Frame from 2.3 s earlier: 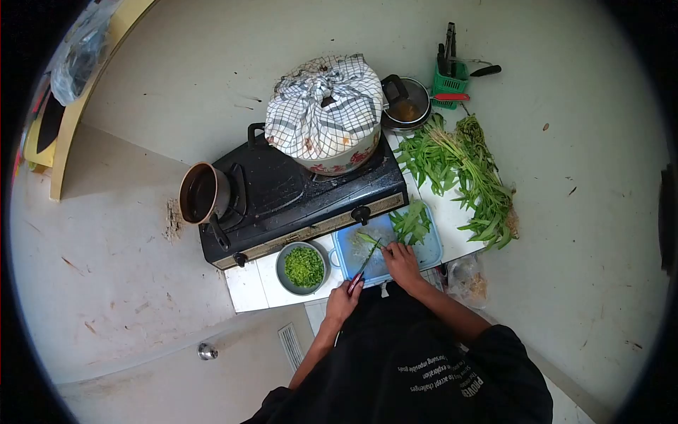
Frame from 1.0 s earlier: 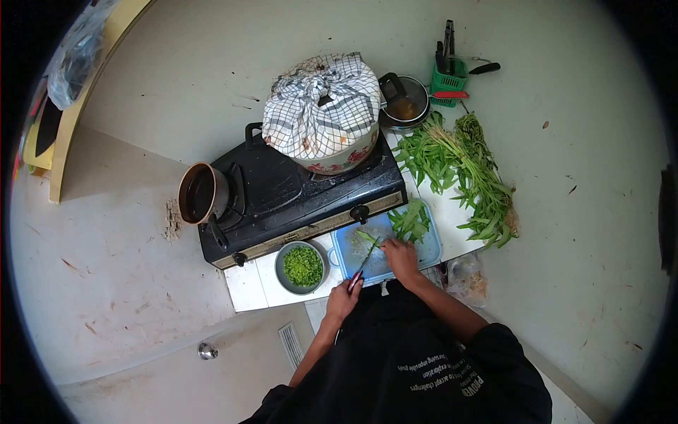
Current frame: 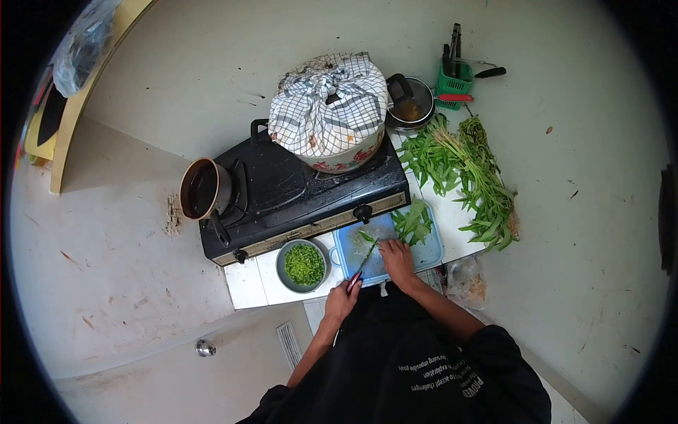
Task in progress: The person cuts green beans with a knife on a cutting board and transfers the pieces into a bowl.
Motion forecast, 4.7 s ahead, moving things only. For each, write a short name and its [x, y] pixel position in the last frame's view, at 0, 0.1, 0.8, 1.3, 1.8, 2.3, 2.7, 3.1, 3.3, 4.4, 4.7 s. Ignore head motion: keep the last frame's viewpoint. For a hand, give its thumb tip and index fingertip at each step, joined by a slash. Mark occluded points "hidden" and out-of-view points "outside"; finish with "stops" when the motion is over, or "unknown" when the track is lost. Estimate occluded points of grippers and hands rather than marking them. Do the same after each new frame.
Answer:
red-handled kitchen knife: [361, 266] [361, 266] [351, 261] [353, 261] [350, 261] [372, 269] [351, 259] [355, 259] [357, 259] [366, 254] [367, 252]
small bunch of green leaves: [372, 240] [372, 239] [375, 245] [379, 249] [381, 249] [391, 239] [384, 239] [378, 241] [375, 242] stops
left hand: [361, 283]/[351, 288] [361, 283]/[351, 288] [352, 279]/[346, 286] [353, 278]/[347, 285] [350, 278]/[345, 284] [364, 290]/[357, 293] [350, 277]/[345, 281] [356, 276]/[350, 282] [359, 276]/[354, 283] [367, 279]/[364, 283] [367, 275]/[364, 279]
right hand: [384, 252]/[382, 245] [384, 249]/[382, 243] [382, 245]/[375, 243] [385, 242]/[375, 243] [379, 242]/[375, 234] [394, 233]/[386, 222] [383, 238]/[380, 230] [375, 246]/[369, 240] stops

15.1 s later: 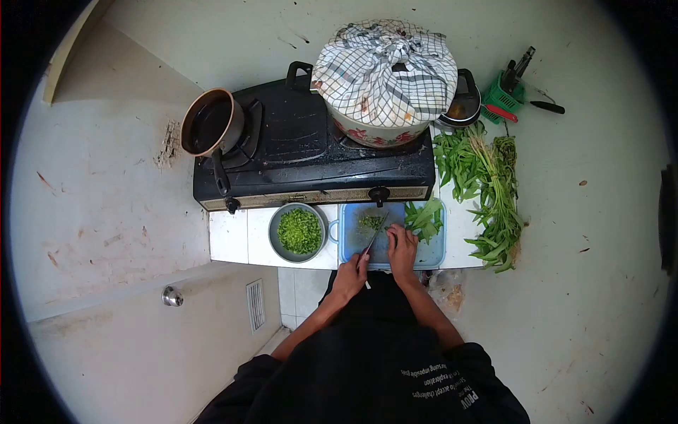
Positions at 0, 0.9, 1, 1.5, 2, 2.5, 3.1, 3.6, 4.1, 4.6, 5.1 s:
red-handled kitchen knife: [373, 240] [378, 242] [375, 239] [376, 239] [376, 237] [379, 242] [369, 245] [372, 240] [363, 238] [357, 241] [357, 247]
small bunch of green leaves: [386, 229] [386, 229] [386, 229] [386, 230] [370, 220] stops
left hand: [366, 257]/[361, 261] [371, 258]/[366, 261] [370, 257]/[366, 259] [371, 257]/[367, 260] [370, 256]/[367, 259] [374, 261]/[368, 264] [366, 260]/[362, 262] [366, 256]/[361, 259] [359, 253]/[354, 256] [352, 251]/[346, 257] [348, 258]/[342, 264]
right hand: [391, 233]/[393, 227] [392, 236]/[395, 231] [392, 236]/[396, 231] [393, 242]/[402, 226] [392, 245]/[403, 227] [390, 246]/[401, 229] [390, 239]/[391, 229] [431, 220]/[436, 208] [442, 209]/[443, 204] [444, 219]/[445, 212] [442, 237]/[444, 230]

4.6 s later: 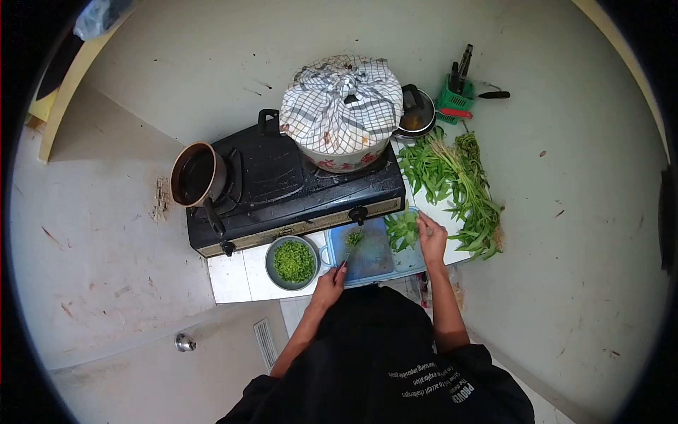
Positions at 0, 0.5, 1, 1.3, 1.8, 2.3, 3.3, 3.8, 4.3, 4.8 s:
red-handled kitchen knife: [346, 260] [347, 264] [347, 260] [342, 263] [348, 260] [343, 265] [344, 266] [348, 269] [352, 272] [345, 271]
long green leaf: hidden [387, 228] [377, 230] [374, 251] [374, 255] [374, 255] [374, 255] [374, 255] [374, 255] [369, 260]
green leaf with stem: hidden hidden [422, 218] [422, 218] [426, 216] [424, 225] [373, 254] [376, 251] [376, 250] [369, 258]
left hand: [344, 269]/[340, 276] [342, 276]/[337, 283] [341, 273]/[338, 279] [338, 277]/[335, 282] [343, 273]/[339, 278] [338, 278]/[334, 284] [337, 279]/[335, 284] [341, 281]/[337, 287] [344, 285]/[340, 291] [339, 283]/[335, 289]
right hand: [421, 222]/[421, 215] [422, 238]/[422, 231] [382, 252]/[379, 245] [371, 273]/[370, 268] [420, 230]/[422, 218] [430, 220]/[430, 213] [378, 244]/[376, 238] [380, 243]/[385, 234] [379, 259]/[382, 251] [375, 258]/[368, 249]

